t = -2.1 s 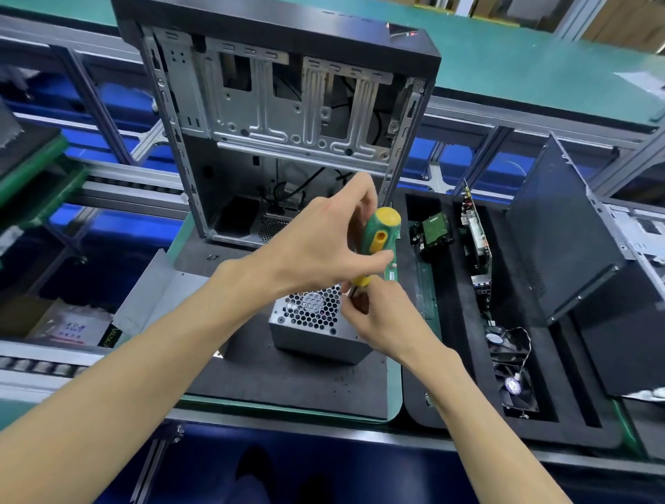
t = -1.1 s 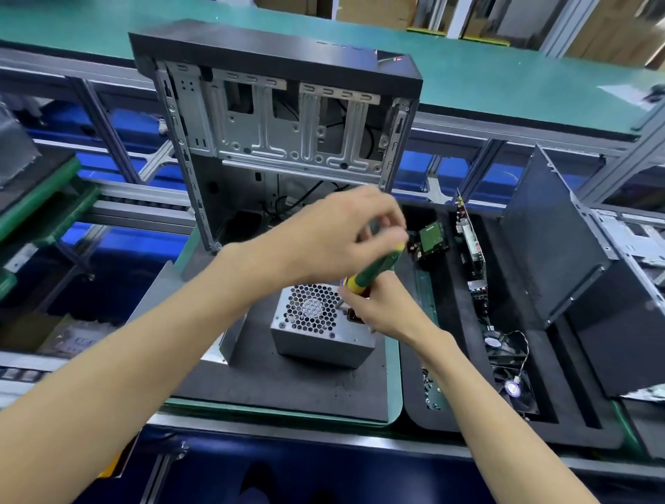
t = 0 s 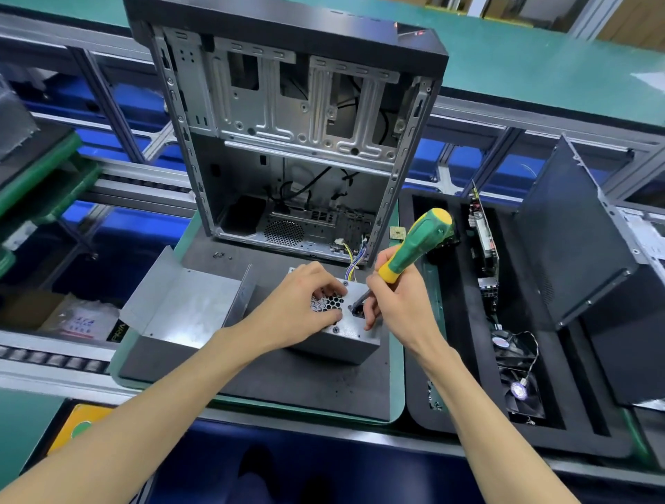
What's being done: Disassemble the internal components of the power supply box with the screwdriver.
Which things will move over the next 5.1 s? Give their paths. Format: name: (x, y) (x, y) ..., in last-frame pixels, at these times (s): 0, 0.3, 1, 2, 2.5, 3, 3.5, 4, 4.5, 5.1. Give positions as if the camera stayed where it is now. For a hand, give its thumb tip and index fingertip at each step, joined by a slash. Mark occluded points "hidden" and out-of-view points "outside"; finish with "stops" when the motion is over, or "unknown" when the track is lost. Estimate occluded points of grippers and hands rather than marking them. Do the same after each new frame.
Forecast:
green and yellow screwdriver: (407, 254) (412, 257) (450, 267) (389, 301) (392, 306) (395, 313) (397, 309) (344, 283) (345, 276) (425, 266)
small silver screw: hidden hidden (353, 310) hidden hidden hidden hidden (258, 237) (230, 257) hidden
left hand: (339, 311)/(347, 293) (345, 306)/(353, 298) (351, 306)/(353, 304) (351, 304)/(347, 306) (347, 308)/(348, 304) (348, 315)/(347, 306) (350, 305)/(342, 299) (255, 242)/(257, 240) (228, 263)/(228, 264) (328, 292)/(336, 273)
right hand: (372, 276)/(378, 274) (374, 273)/(384, 271) (401, 277)/(417, 276) (353, 309)/(367, 287) (354, 306)/(372, 288) (356, 308)/(369, 290) (359, 298)/(369, 288) (329, 260)/(329, 255) (315, 239)/(316, 244) (381, 258)/(384, 276)

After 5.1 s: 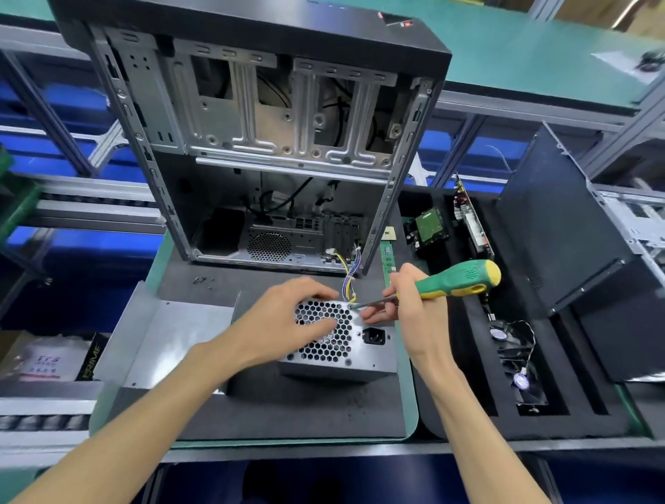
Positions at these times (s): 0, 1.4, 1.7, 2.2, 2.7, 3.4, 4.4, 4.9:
green and yellow screwdriver: (439, 284) (345, 255) (354, 273) (388, 263) (372, 256) (360, 270) (391, 258) (381, 251)
left hand: (334, 320)/(340, 296) (364, 252)/(375, 233) (421, 233)/(362, 228) (414, 269)/(423, 247) (411, 245)/(431, 226) (423, 213)/(365, 220) (418, 256)/(423, 242) (398, 241)/(411, 235)
right hand: (390, 278)/(395, 298) (335, 268)/(328, 252) (340, 285)/(343, 280) (357, 280)/(371, 290) (349, 283)/(350, 280) (340, 287)/(343, 283) (350, 276)/(355, 292) (349, 283)/(355, 281)

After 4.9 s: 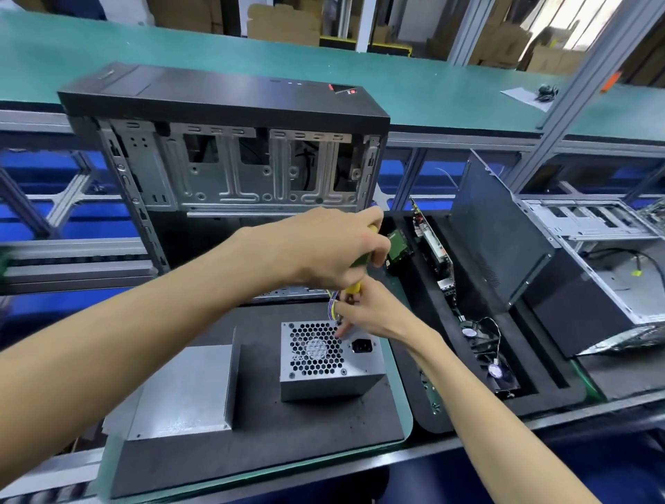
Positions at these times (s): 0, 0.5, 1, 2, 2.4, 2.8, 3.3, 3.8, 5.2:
green and yellow screwdriver: (359, 272) (358, 274) (417, 274) (416, 277) (422, 281) (347, 277) (342, 275) (348, 271) (300, 270)
small silver screw: hidden hidden (342, 324) (347, 323) (310, 320) (273, 317) hidden hidden hidden
left hand: (372, 262)/(381, 256) (397, 255)/(392, 226) (339, 326)/(338, 321) (350, 314)/(334, 314) (345, 321)/(330, 325) (264, 312)/(278, 318) (286, 324)/(286, 337) (286, 328)/(302, 325) (255, 220)/(250, 242)
right hand: (335, 304)/(340, 301) (332, 293)/(346, 308) (370, 286)/(368, 301) (373, 283)/(367, 297) (377, 282)/(370, 295) (303, 299)/(307, 314) (303, 298)/(306, 313) (308, 296)/(310, 310) (290, 298)/(285, 286)

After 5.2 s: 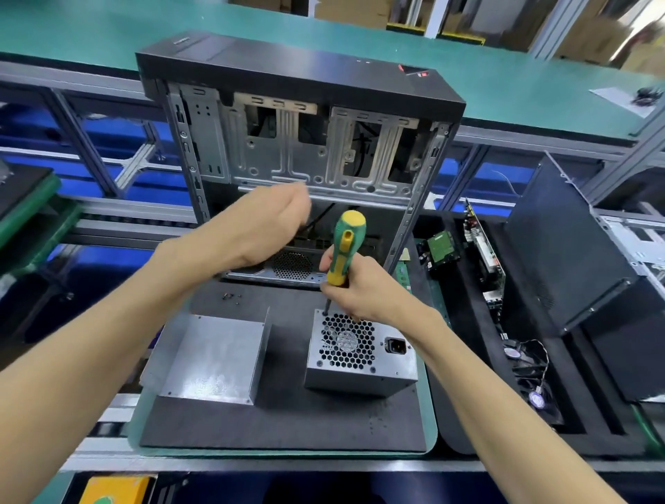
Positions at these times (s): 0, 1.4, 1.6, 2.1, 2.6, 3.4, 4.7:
green and yellow screwdriver: (342, 258) (335, 261) (323, 262) (332, 270) (335, 261) (332, 269) (393, 254)
left hand: (305, 200)/(297, 222) (347, 256)/(364, 239) (363, 240)/(323, 214) (371, 245)/(345, 228) (356, 254)/(362, 239) (378, 255)/(331, 227) (322, 309)/(330, 301)
right hand: (328, 284)/(324, 272) (323, 289)/(316, 284) (314, 285)/(311, 284) (316, 291)/(326, 297) (320, 290)/(317, 288) (319, 294)/(308, 287) (354, 292)/(349, 297)

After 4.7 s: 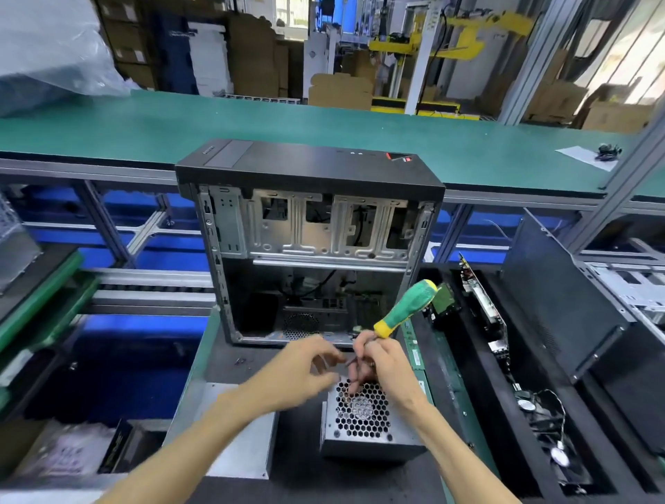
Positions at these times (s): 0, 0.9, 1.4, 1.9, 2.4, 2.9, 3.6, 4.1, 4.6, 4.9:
green and yellow screwdriver: (397, 315) (393, 360) (408, 351) (405, 347) (451, 360) (433, 370) (407, 422) (416, 429) (425, 435) (431, 418)
small silver screw: (342, 366) (338, 348) (331, 348) hidden hidden hidden hidden hidden hidden hidden
left hand: (334, 372)/(341, 363) (333, 369)/(327, 368) (303, 380)/(312, 382) (274, 352)/(271, 364) (291, 335)/(284, 351) (370, 437)/(373, 405) (462, 423)/(436, 392) (485, 448)/(441, 424) (450, 451)/(466, 425) (470, 443)/(463, 407)
right hand: (364, 353)/(360, 359) (350, 389)/(337, 402) (362, 379)/(352, 398) (361, 370)/(351, 388) (400, 388)/(391, 406) (399, 406)/(395, 429) (383, 427)/(408, 449) (399, 433)/(394, 440) (389, 424)/(404, 446) (391, 416)/(406, 441)

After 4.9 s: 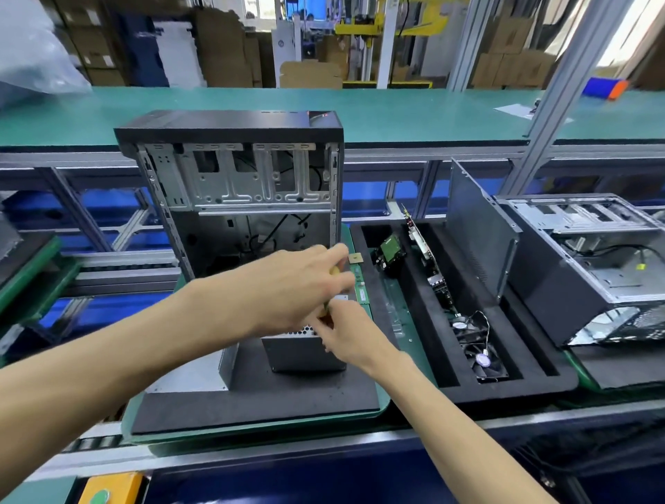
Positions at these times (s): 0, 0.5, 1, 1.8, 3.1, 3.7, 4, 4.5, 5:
green and yellow screwdriver: (327, 301) (321, 299) (317, 297) (320, 296) (350, 281) (366, 273) (323, 243) (292, 260) (313, 280)
small silver screw: hidden hidden hidden hidden (312, 335) (316, 332) (241, 281) hidden hidden
left hand: (337, 299)/(338, 280) (349, 288)/(331, 260) (352, 270)/(315, 254) (339, 286)/(334, 263) (303, 341)/(312, 329) (320, 330)/(308, 328) (238, 284)/(234, 288) (219, 319)/(214, 323) (237, 317)/(241, 320)
right hand: (309, 314)/(319, 329) (309, 318)/(321, 327) (307, 322)/(318, 330) (308, 318)/(320, 332) (321, 313)/(321, 323) (329, 304)/(326, 317) (281, 270)/(275, 276) (250, 268)/(252, 274) (277, 311)/(282, 318)

